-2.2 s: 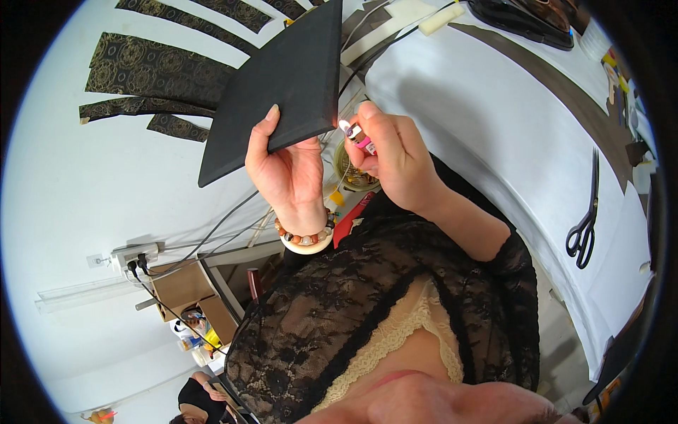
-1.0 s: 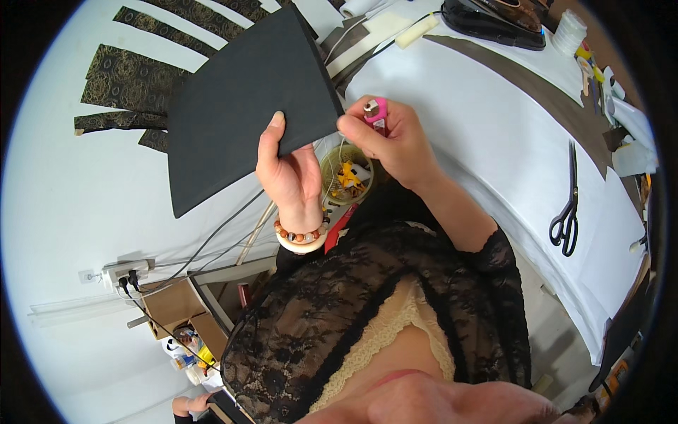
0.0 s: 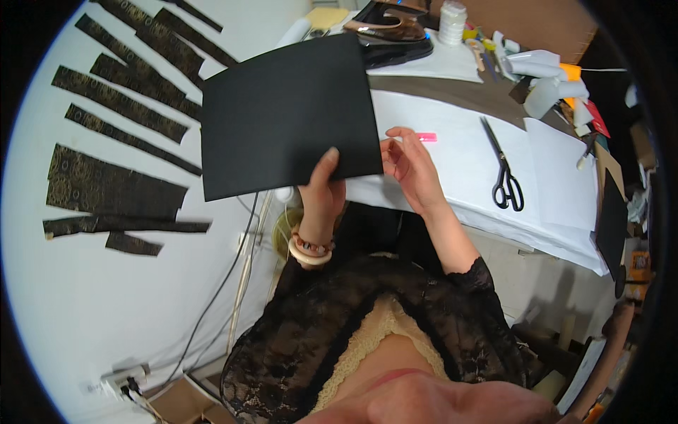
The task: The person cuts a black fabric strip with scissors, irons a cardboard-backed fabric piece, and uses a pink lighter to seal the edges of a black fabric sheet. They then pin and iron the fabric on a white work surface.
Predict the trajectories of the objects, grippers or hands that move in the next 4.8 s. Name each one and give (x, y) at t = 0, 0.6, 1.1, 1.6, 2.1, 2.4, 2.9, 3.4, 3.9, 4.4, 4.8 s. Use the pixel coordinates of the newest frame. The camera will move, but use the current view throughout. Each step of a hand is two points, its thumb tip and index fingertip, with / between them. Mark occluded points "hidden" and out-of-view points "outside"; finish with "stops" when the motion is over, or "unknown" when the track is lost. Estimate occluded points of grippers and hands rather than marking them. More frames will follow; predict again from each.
black fabric-covered board: (288, 119) (478, 159) (616, 220) (614, 226) stops
pink lighter: (425, 137) (425, 137) (425, 137) (425, 137) (417, 121) (406, 84) stops
black fabric sheet: hidden hidden hidden hidden hidden (576, 133) (437, 133) (404, 149) (403, 144) (412, 142) (410, 151)
white backing paper: (561, 172) (561, 172) (561, 172) (558, 177) (585, 170) (516, 139) (371, 111) (351, 126) hidden hidden hidden
black scissors: (503, 170) (503, 170) (503, 170) (503, 170) (503, 170) (503, 170) (503, 170) (499, 108) (511, 113) stops
left hand: (335, 156)/(321, 132) (381, 132)/(397, 121) (470, 187)/(476, 183) (443, 173)/(444, 170) (417, 126)/(420, 114) (450, 95)/(451, 87) (377, 148)/(362, 124) (362, 158)/(346, 126) (354, 132)/(359, 130) (356, 125)/(363, 135) (359, 131)/(367, 141)
right hand: (403, 137)/(388, 131) (522, 217)/(515, 204) (615, 260)/(614, 257) (587, 241)/(594, 235) (607, 212)/(614, 195) (625, 197)/(625, 194) (471, 170)/(467, 160) (499, 115)/(501, 105) (417, 151)/(418, 132) (415, 76)/(422, 73) (389, 95)/(396, 91)

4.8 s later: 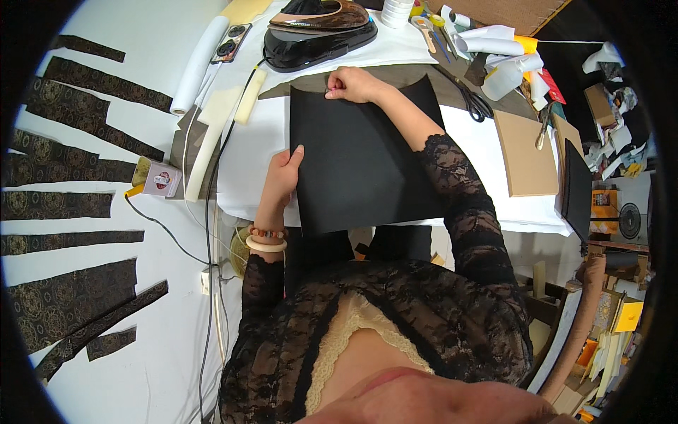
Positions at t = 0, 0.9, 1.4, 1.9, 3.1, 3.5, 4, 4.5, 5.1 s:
pink lighter: (349, 82) (349, 82) (329, 91) (405, 40) (405, 40) (405, 40) hidden hidden hidden
black fabric sheet: (362, 159) (372, 173) (370, 178) (348, 157) (372, 154) (363, 146) stops
left hand: (302, 147)/(312, 155) (310, 156)/(309, 164) (305, 157)/(300, 166) (282, 139)/(267, 132) (403, 187)/(401, 187) (407, 195)/(408, 193) (417, 197)/(417, 195) stops
right hand: (328, 94)/(335, 87) (350, 71)/(351, 63) (335, 95)/(336, 86) (416, 186)/(441, 137) (413, 202)/(410, 202) (414, 205)/(412, 200) (422, 205)/(417, 201) stops

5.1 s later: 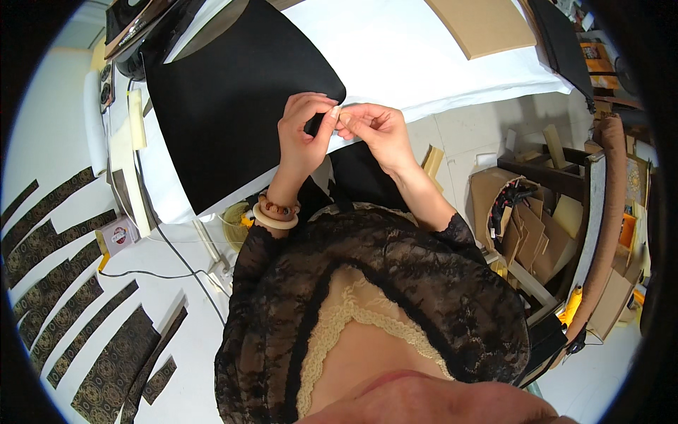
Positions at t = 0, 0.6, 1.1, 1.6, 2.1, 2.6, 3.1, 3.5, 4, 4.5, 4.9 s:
black fabric sheet: (237, 102) (238, 104) (237, 98) (242, 98) (241, 96) (241, 96) (240, 97) (241, 97) (241, 96) (242, 97) (305, 39)
left hand: (335, 111)/(334, 110) (336, 112)/(334, 111) (330, 120)/(334, 112) (335, 123)/(343, 111) (335, 122)/(339, 112) (336, 123)/(340, 113) (336, 122)/(339, 113) (335, 123)/(340, 114) (336, 123)/(340, 115) (337, 123)/(340, 115) (353, 31)/(369, 31)
right hand: (345, 117)/(338, 114) (342, 117)/(337, 115) (341, 119)/(340, 117) (345, 120)/(346, 115) (347, 120)/(344, 116) (346, 120)/(345, 116) (348, 120)/(346, 117) (347, 119)/(345, 117) (346, 119)/(344, 118) (345, 121)/(344, 120) (468, 51)/(459, 41)

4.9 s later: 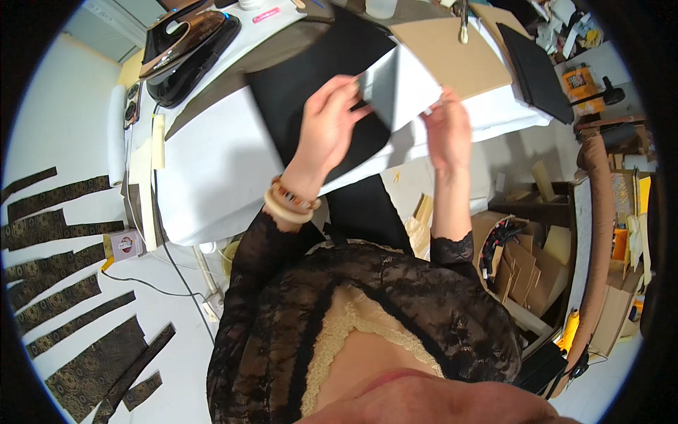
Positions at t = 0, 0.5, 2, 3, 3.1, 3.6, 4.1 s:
black fabric sheet: (312, 90) (280, 156) (277, 181) (263, 170) (264, 169) (260, 151) (257, 159)
white backing paper: (408, 85) (347, 92) (300, 101) (314, 101) (318, 100) (323, 94) (327, 100)
left hand: (348, 86)/(360, 85) (261, 169)/(265, 165) (242, 137)/(232, 130) (224, 112)/(224, 113) (225, 112)/(226, 113) (211, 118)/(209, 118) (264, 188)/(228, 132)
right hand: (441, 97)/(433, 90) (293, 129)/(294, 123) (301, 121)/(304, 115) (249, 121)/(268, 109) (245, 121)/(262, 108) (259, 91)/(274, 99) (255, 96)/(268, 99)

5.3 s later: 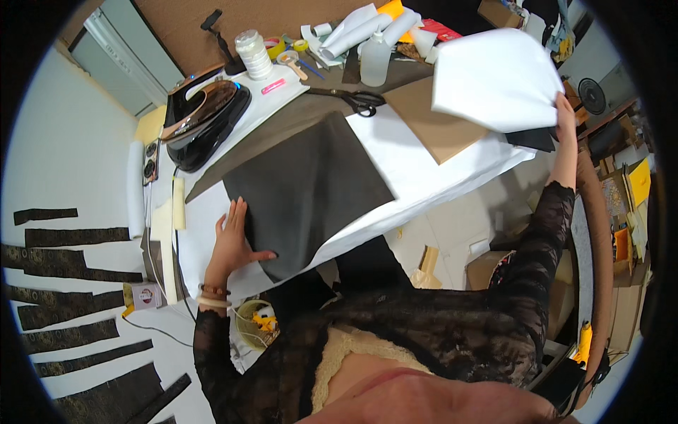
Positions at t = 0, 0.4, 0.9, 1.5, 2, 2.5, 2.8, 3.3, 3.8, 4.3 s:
black fabric sheet: (307, 196) (314, 176) stops
white backing paper: (496, 79) (473, 16) (388, 5) (388, 29) outside (398, 17) stops
brown cardboard panel: (434, 122) (434, 122) (434, 122) (434, 122) (434, 122) (434, 122) (434, 122) (439, 125) (442, 144) (457, 169)
knife with pale handle: (444, 79) (444, 79) (444, 79) hidden hidden (449, 80) (462, 76) (459, 83) stops
left hand: (273, 257)/(243, 201) (279, 259)/(245, 196) (277, 260)/(250, 200) (270, 255)/(259, 209) (276, 246)/(258, 206) (259, 232)/(255, 213) (263, 235)/(262, 220) (294, 229)/(293, 215) (326, 227)/(327, 211) (388, 210)/(359, 153)
right hand: (554, 92)/(550, 91) (496, 37)/(495, 46) (438, 31)/(434, 40) (408, 61)/(409, 26) (404, 15)/(398, 3) (445, 86)/(457, 81) (468, 88)/(474, 80) (444, 112)/(449, 104) (459, 185)/(452, 160) (480, 148)/(469, 129)

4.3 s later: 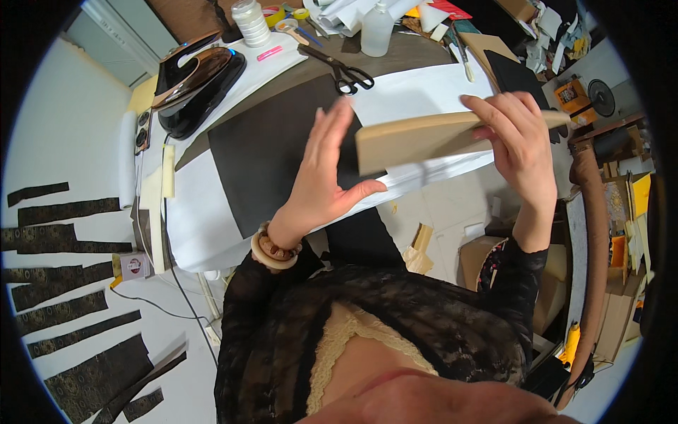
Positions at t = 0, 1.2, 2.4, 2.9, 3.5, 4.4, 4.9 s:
black fabric sheet: (273, 154) (273, 154) (273, 154) (273, 154) (273, 154) (286, 195) (290, 220)
brown cardboard panel: (450, 136) (288, 153) (290, 155) (292, 155) (291, 153) (286, 164) (276, 177)
left hand: (378, 181)/(349, 118) (225, 167)/(221, 164) (230, 166)/(224, 163) (231, 167)/(226, 163) (211, 179)/(209, 174) (215, 178)/(215, 185) (202, 188)/(203, 195)
right hand: (481, 123)/(470, 101) (355, 133)/(356, 129) (357, 132)/(359, 127) (357, 132)/(359, 125) (369, 120)/(373, 110) (343, 123)/(353, 117) (349, 104)/(357, 94)

